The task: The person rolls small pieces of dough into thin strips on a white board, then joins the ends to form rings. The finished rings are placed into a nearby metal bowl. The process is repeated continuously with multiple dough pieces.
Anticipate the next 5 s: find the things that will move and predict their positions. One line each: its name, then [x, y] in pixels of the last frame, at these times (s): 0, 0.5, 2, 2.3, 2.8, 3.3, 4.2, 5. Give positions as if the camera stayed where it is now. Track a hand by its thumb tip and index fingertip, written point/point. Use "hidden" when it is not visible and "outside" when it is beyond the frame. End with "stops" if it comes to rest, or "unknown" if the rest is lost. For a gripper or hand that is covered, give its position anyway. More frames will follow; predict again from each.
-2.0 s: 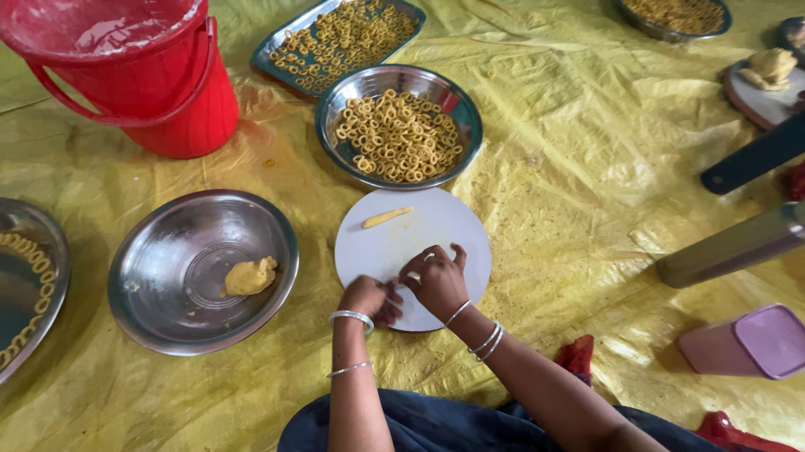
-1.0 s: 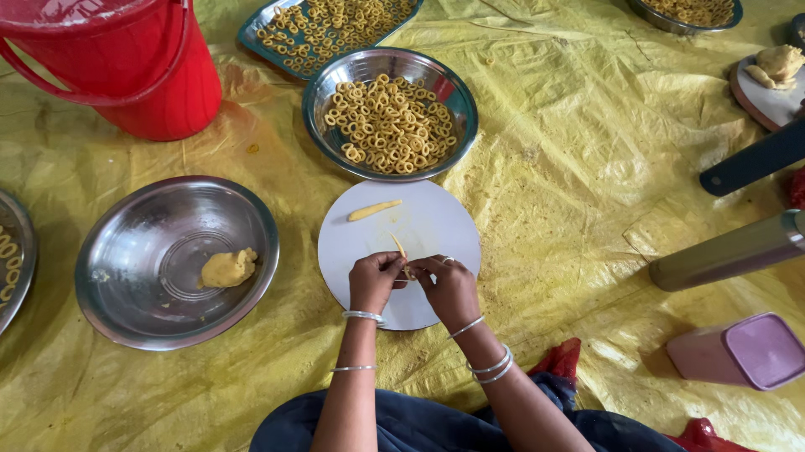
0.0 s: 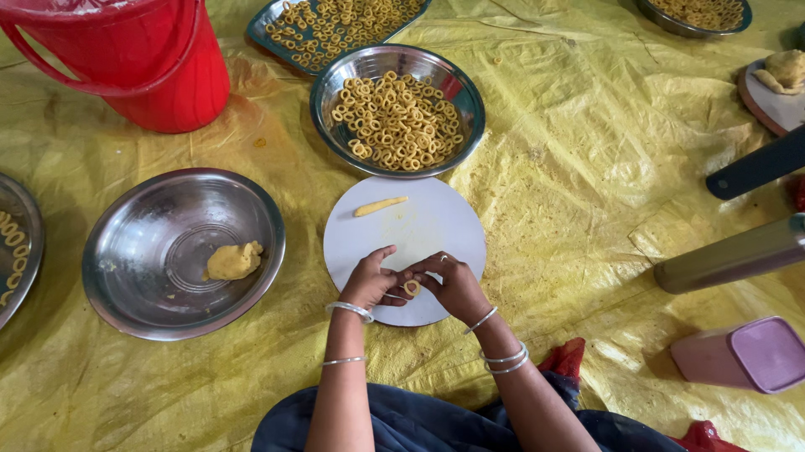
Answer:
thin dough strip ring: [411, 288] [404, 294] [414, 262] [413, 264] [415, 270] [416, 275] hidden hidden
thick tapered dough piece: [380, 206] [380, 206] [380, 206] [380, 206] [380, 206] [380, 206] [380, 206] [390, 273]
left hand: [410, 274]/[394, 250] [404, 284]/[395, 260] [401, 252]/[407, 251] [408, 255]/[412, 257] [408, 274]/[405, 260] [408, 275]/[401, 256] [379, 252]/[381, 246] [364, 244]/[367, 235]
right hand: [417, 279]/[410, 270] [428, 269]/[421, 265] [428, 260]/[431, 252] [424, 265]/[424, 259] [421, 269]/[421, 251] [418, 280]/[417, 268] [438, 147]/[428, 135] [395, 290]/[417, 244]

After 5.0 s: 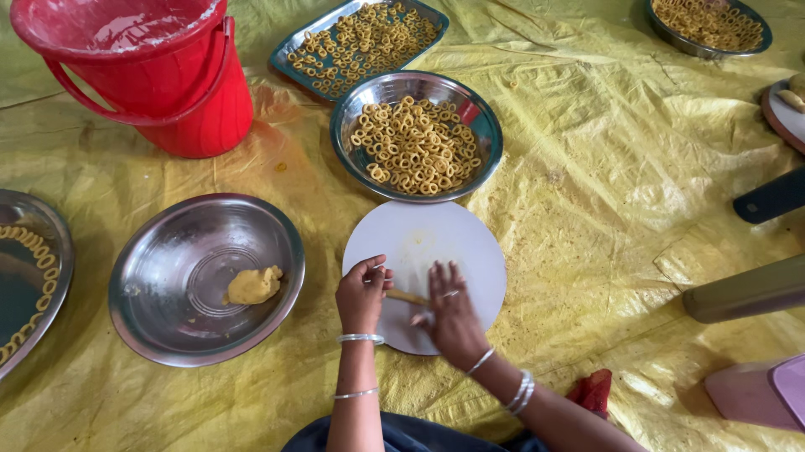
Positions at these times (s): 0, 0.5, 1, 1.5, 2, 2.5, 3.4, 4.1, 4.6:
thick tapered dough piece: [407, 298] [384, 300] [400, 276] [414, 254] [401, 283] [382, 296] [417, 305] [406, 278] [384, 263]
left hand: [382, 267]/[385, 258] [373, 264]/[376, 254] [356, 301]/[343, 305] [351, 308]/[353, 308] [352, 310]/[354, 313] [351, 309]/[353, 311] [385, 287]/[398, 273] [391, 281]/[391, 277] [380, 273]/[374, 254]
right hand: [413, 314]/[435, 268] [380, 336]/[394, 280] [382, 255]/[409, 208] [411, 239]/[445, 199] [402, 296]/[419, 246] [383, 360]/[392, 297] [446, 285]/[443, 277] [463, 273]/[463, 273] [426, 301]/[448, 248]

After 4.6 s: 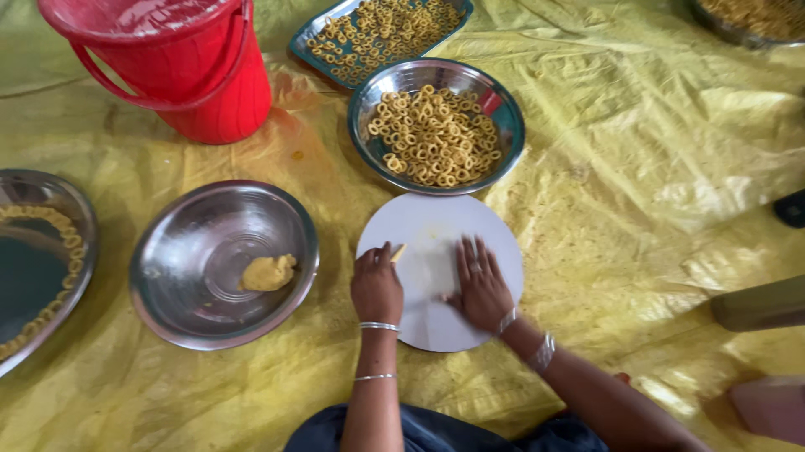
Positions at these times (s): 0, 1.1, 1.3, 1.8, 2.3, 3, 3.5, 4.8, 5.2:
thin dough strip: hidden hidden hidden hidden hidden hidden [483, 320] [481, 318] [465, 285]
right hand: [440, 293]/[463, 240] [435, 235]/[450, 191] [428, 276]/[451, 230] [441, 235]/[459, 190] [432, 273]/[447, 224] [433, 241]/[469, 201] [411, 329]/[433, 276] [417, 356]/[420, 292] [451, 239]/[455, 199]

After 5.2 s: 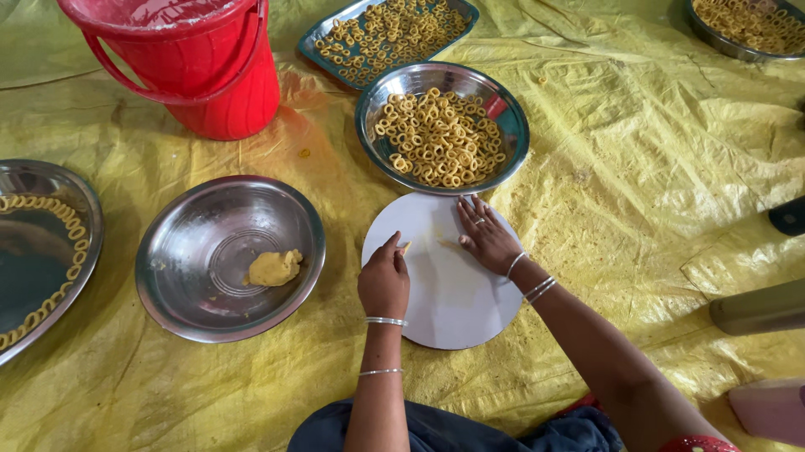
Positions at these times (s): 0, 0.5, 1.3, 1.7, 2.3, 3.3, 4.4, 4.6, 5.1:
thick tapered dough piece: [405, 247] [405, 247] [406, 243] [406, 244] [407, 245] [407, 244] [394, 261] stops
thin dough strip: [465, 283] [447, 245] [437, 247] [438, 249] [433, 249] hidden [448, 253] [452, 265] [454, 257]
left hand: [397, 251]/[397, 232] [398, 252]/[399, 234] [402, 252]/[402, 235] [402, 253]/[402, 235] [402, 251]/[401, 234] [403, 250]/[401, 233] [447, 263]/[450, 259] [446, 261]/[447, 257] [455, 268]/[453, 256]
right hand: [451, 237]/[456, 199] [452, 266]/[455, 218] [445, 272]/[452, 222] [446, 276]/[451, 230] [425, 283]/[437, 235] [433, 277]/[438, 228] [480, 269]/[481, 259] [470, 275]/[472, 266] [467, 279]/[469, 272]

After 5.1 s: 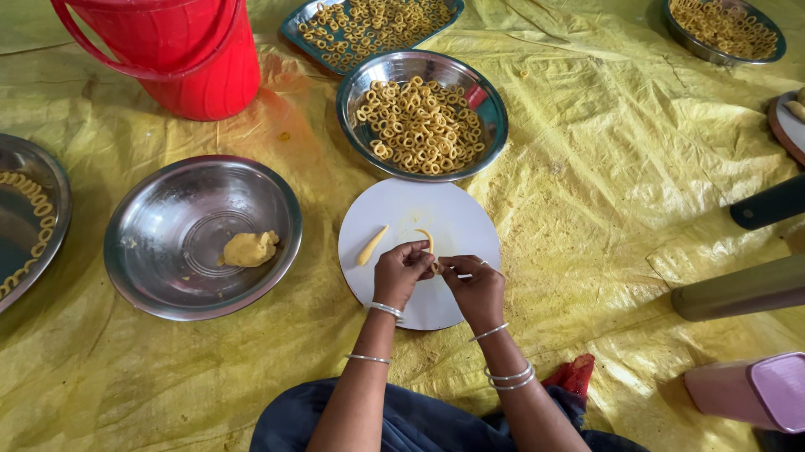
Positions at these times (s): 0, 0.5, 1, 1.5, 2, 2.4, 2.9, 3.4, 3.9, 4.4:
thin dough strip: [430, 245] [431, 252] [421, 264] [416, 272] [433, 273] [422, 266] [441, 287] [445, 276] [448, 266] [427, 263]
small dough ring: [436, 267] [433, 276] [429, 284] [423, 293] [421, 286] [443, 283] hidden hidden hidden hidden
left hand: [431, 256]/[430, 244] [433, 267]/[431, 254] [425, 279]/[412, 249] [424, 284]/[413, 254] [425, 275]/[420, 259] [432, 274]/[431, 255] [400, 245]/[399, 234] [417, 288]/[422, 298] [433, 264]/[440, 267] [427, 250]/[427, 235]
right hand: [442, 267]/[443, 260] [436, 270]/[445, 255] [436, 275]/[434, 264] [434, 283]/[426, 274] [448, 269]/[452, 258] [447, 266]/[435, 271] [459, 172]/[463, 157] [438, 266]/[439, 266] [465, 249]/[461, 250] [448, 262]/[449, 247]

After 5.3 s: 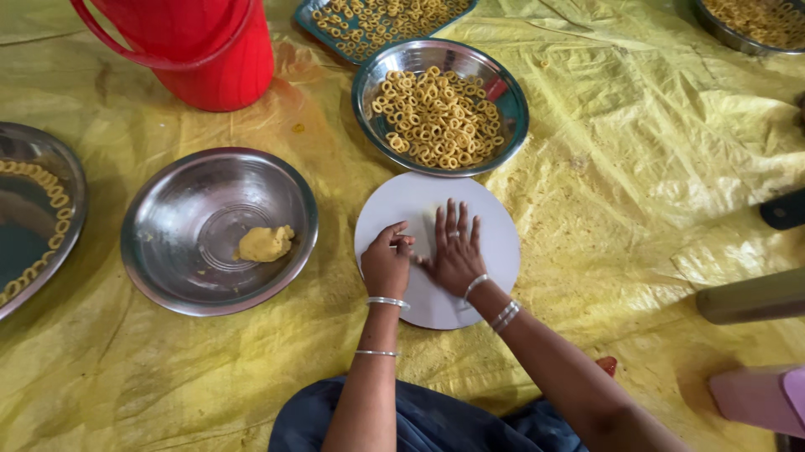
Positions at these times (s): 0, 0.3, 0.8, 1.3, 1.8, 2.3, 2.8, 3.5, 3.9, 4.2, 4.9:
thin dough strip: hidden hidden [435, 285] [429, 266] [431, 256] [435, 258] [429, 268] [425, 259] [420, 270] [418, 253] [439, 257]
left hand: [406, 238]/[405, 224] [398, 233]/[400, 220] [395, 232]/[400, 220] [394, 233]/[399, 220] [393, 233]/[397, 220] [394, 233]/[399, 220] [394, 234]/[398, 221] [394, 233]/[399, 221] [394, 231]/[398, 219] [395, 232]/[398, 219] [452, 262]/[454, 273]
right hand: [420, 252]/[447, 203] [415, 239]/[446, 192] [436, 345]/[454, 291] [424, 306]/[451, 258] [427, 285]/[456, 243] [437, 285]/[467, 245] [417, 306]/[449, 260] [415, 287]/[447, 244] [408, 325]/[430, 271] [420, 265]/[437, 229] [468, 269]/[468, 269]

